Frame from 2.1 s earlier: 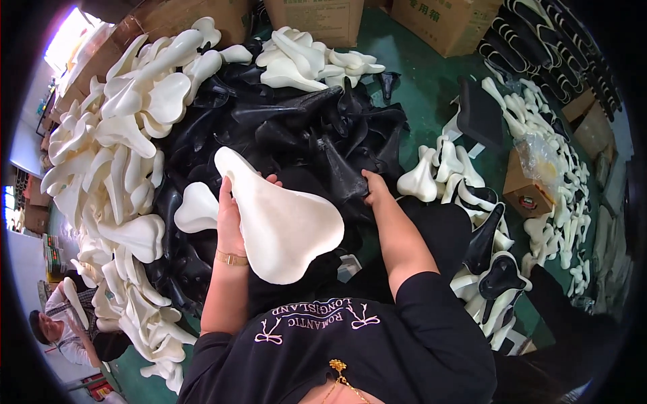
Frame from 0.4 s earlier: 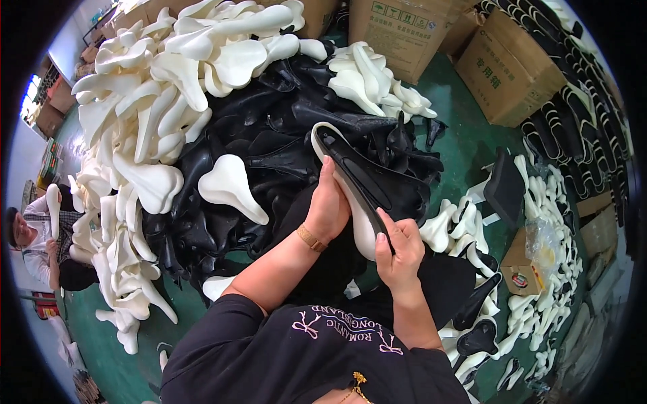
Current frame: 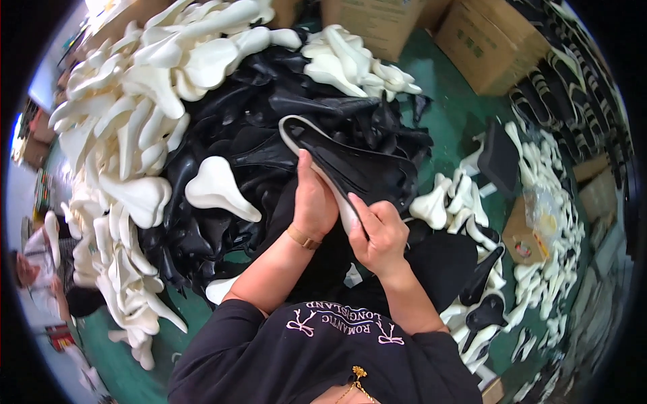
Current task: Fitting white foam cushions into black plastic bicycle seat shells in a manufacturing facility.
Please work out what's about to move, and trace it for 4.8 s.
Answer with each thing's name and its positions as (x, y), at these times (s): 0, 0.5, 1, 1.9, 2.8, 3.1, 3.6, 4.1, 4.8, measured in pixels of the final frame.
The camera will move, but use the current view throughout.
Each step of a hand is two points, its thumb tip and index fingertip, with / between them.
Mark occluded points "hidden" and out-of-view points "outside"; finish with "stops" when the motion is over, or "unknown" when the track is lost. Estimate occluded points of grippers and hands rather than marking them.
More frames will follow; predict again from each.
white foam seat cushion: (338, 194) (354, 179) (364, 182) (450, 282) hidden hidden hidden hidden hidden
black plastic seat shell: (359, 174) (357, 177) (365, 183) (463, 280) hidden hidden hidden hidden hidden
white foam seat cushion: (217, 188) (217, 188) (217, 188) (217, 188) (217, 188) (217, 188) (217, 188) (217, 188) (218, 150)
black plastic seat shell: hidden hidden hidden hidden hidden hidden hidden (273, 155) (433, 168)
left hand: (303, 151)/(339, 142) (334, 165)/(332, 150) (344, 162)/(350, 153) (383, 171)/(387, 163) (234, 223)/(231, 225) (232, 207)/(232, 209) (280, 231)/(274, 224) (251, 186)/(246, 171) (175, 146)/(186, 142)
right hand: (357, 218)/(354, 197) (338, 225)/(342, 203) (390, 211)/(400, 187) (457, 301)/(454, 296) (477, 289)/(479, 293) (463, 183)/(464, 174) (338, 174)/(333, 165) (290, 147)/(280, 128) (458, 194)/(452, 178)

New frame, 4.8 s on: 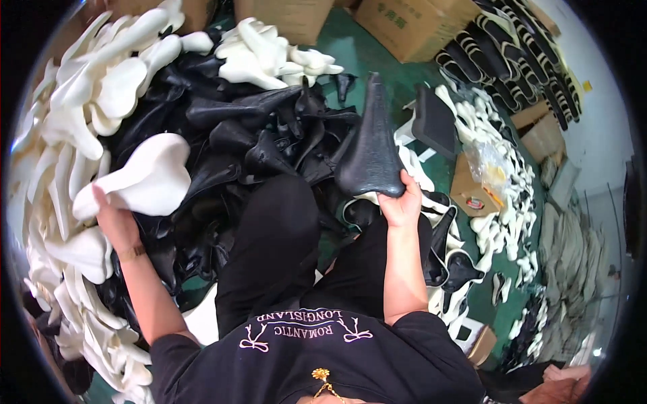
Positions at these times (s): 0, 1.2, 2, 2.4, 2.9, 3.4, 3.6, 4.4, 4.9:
white foam seat cushion: (145, 179) (304, 224) (310, 197) (300, 200) (314, 195) hidden hidden hidden hidden
black plastic seat shell: (371, 149) (324, 187) (313, 194) (303, 196) (314, 193) hidden hidden hidden hidden
white foam seat cushion: (204, 318) (204, 318) (204, 318) (204, 318) (204, 318) (204, 318) (204, 318) (205, 317) (187, 300)
left hand: (100, 189)/(111, 180) (251, 161)/(289, 150) (286, 183)/(298, 178) (278, 200)/(282, 180) (303, 192)/(300, 165) (186, 250)/(184, 246) (195, 308)/(187, 301) (199, 315)/(200, 305) (175, 295)/(175, 295)
right hand: (403, 171)/(393, 156) (338, 253)/(337, 222) (298, 259)/(304, 224) (300, 261)/(307, 227) (343, 216)/(345, 193) (465, 200)/(456, 197) (450, 189)/(441, 186) (328, 185)/(327, 182) (305, 218)/(307, 216)

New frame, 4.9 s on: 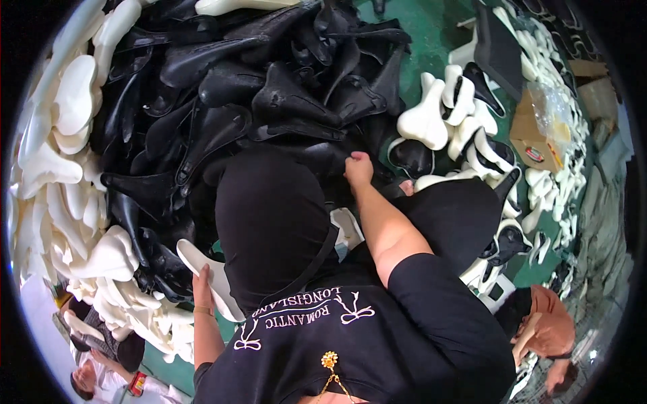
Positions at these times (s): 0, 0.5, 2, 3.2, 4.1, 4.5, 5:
white foam seat cushion: (214, 283) (216, 288) (254, 271) (286, 249) (306, 241) (397, 165) hidden
black plastic seat shell: (321, 160) hidden (266, 217) (288, 229) (310, 220) (400, 162) hidden
left hand: (205, 268)/(207, 263) (196, 263)/(201, 255) (188, 218)/(225, 174) (228, 187)/(260, 167) (213, 184)/(219, 149) (204, 176)/(213, 138) (218, 178)/(218, 172)
right hand: (343, 161)/(345, 158) (334, 129)/(336, 120) (313, 276)/(291, 256) (337, 230)/(378, 154) (360, 218)/(355, 187) (472, 171)/(478, 146) (512, 141)/(501, 138)

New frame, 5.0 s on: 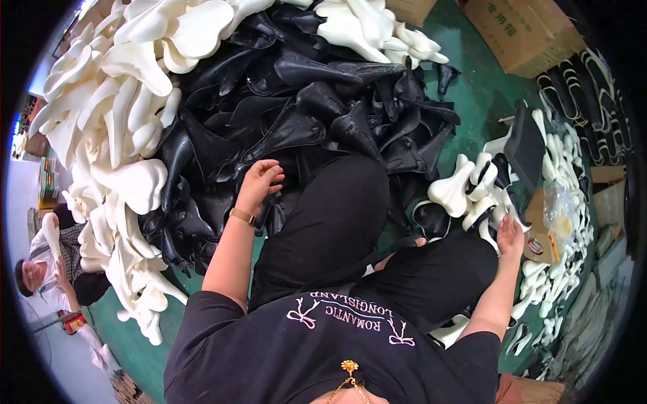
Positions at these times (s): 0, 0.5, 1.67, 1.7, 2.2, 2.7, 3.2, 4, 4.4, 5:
white foam seat cushion: (134, 182) (134, 182) (119, 217) (120, 217) (191, 184) (256, 184) (194, 178) (340, 200) (343, 211) (365, 189)
white foam seat cushion: hidden hidden (136, 182) (139, 179) (241, 142) (300, 133) (298, 151) (271, 184) stops
black plastic seat shell: hidden hidden (463, 129) (464, 130) (456, 129) (271, 84) (313, 55) (374, 167) (377, 173) (364, 177)
left hand: (276, 167)/(276, 163) (261, 163)/(256, 142) (115, 228)/(109, 216) (112, 231)/(106, 217) (188, 149)/(189, 128) (297, 170)/(262, 120) (189, 151)/(181, 139) (288, 129)/(335, 110) (298, 136)/(351, 127) (326, 142)/(350, 137)
right hand: (516, 217)/(508, 214) (392, 138)/(390, 124) (488, 140)/(474, 134) (489, 141)/(475, 135) (478, 156)/(474, 139) (283, 141)/(306, 96) (330, 86)/(328, 76) (378, 248)/(387, 212) (369, 247)/(376, 214) (330, 255)/(345, 210)

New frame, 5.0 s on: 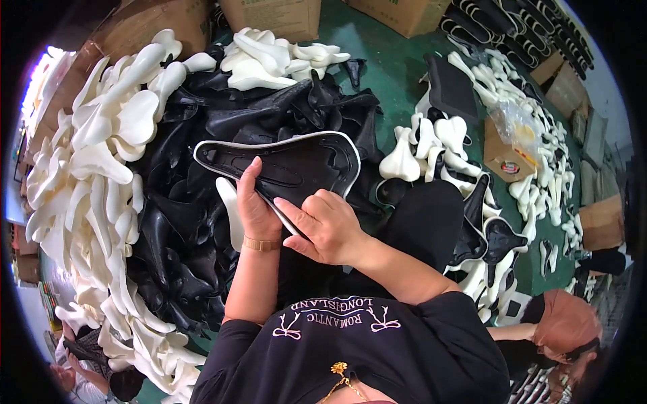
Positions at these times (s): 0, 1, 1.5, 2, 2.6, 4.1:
white foam seat cushion: (285, 177) (465, 144) hidden hidden hidden hidden
black plastic seat shell: (288, 172) (486, 150) hidden hidden hidden hidden
white foam seat cushion: (135, 116) (135, 116) (135, 116) (211, 141) (243, 102) (337, 162)
white foam seat cushion: hidden hidden (129, 151) (210, 167) (209, 161) (209, 161)
left hand: (252, 160)/(270, 150) (229, 177)/(228, 172) (151, 142)/(155, 143) (227, 173)/(235, 168) (218, 175)/(238, 177) (287, 131)/(318, 122)
right hand: (286, 241)/(282, 201) (485, 154)/(479, 154) (421, 133)/(417, 131) (270, 134)/(272, 121) (280, 100)/(271, 105) (410, 183)/(403, 160)

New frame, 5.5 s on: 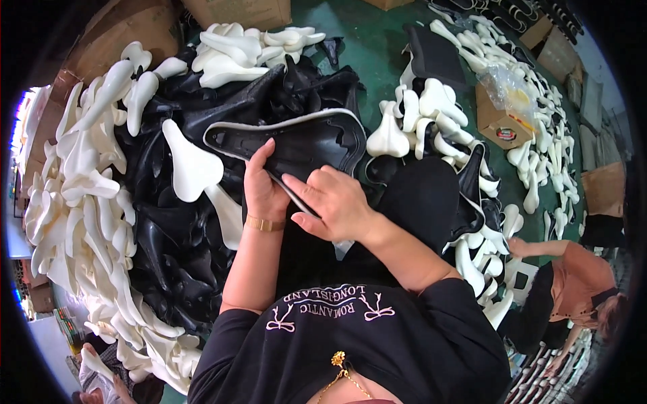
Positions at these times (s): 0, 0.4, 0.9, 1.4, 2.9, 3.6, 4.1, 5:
white foam seat cushion: (293, 159) (299, 174) (305, 162) (307, 168) hidden hidden hidden hidden
black plastic seat shell: (297, 155) (301, 172) (308, 159) (313, 164) hidden hidden hidden hidden
white foam seat cushion: (191, 165) (191, 165) (191, 165) (191, 165) (181, 176) (217, 198) (273, 151) (262, 173)
black plastic seat shell: hidden hidden hidden hidden hidden (327, 130) (290, 110) (274, 145)
left hand: (271, 144)/(277, 133) (268, 145)/(284, 138) (301, 170)/(294, 144) (279, 150)/(274, 134) (159, 169)/(168, 166) (176, 168)/(197, 150) (217, 138)/(250, 115) (213, 153)/(253, 126)
right hand: (296, 213)/(288, 180) (346, 170)/(353, 116) (344, 169)/(352, 127) (351, 174)/(344, 158) (382, 98)/(378, 95) (341, 122)/(343, 118) (327, 157)/(316, 135) (287, 192)/(273, 173)

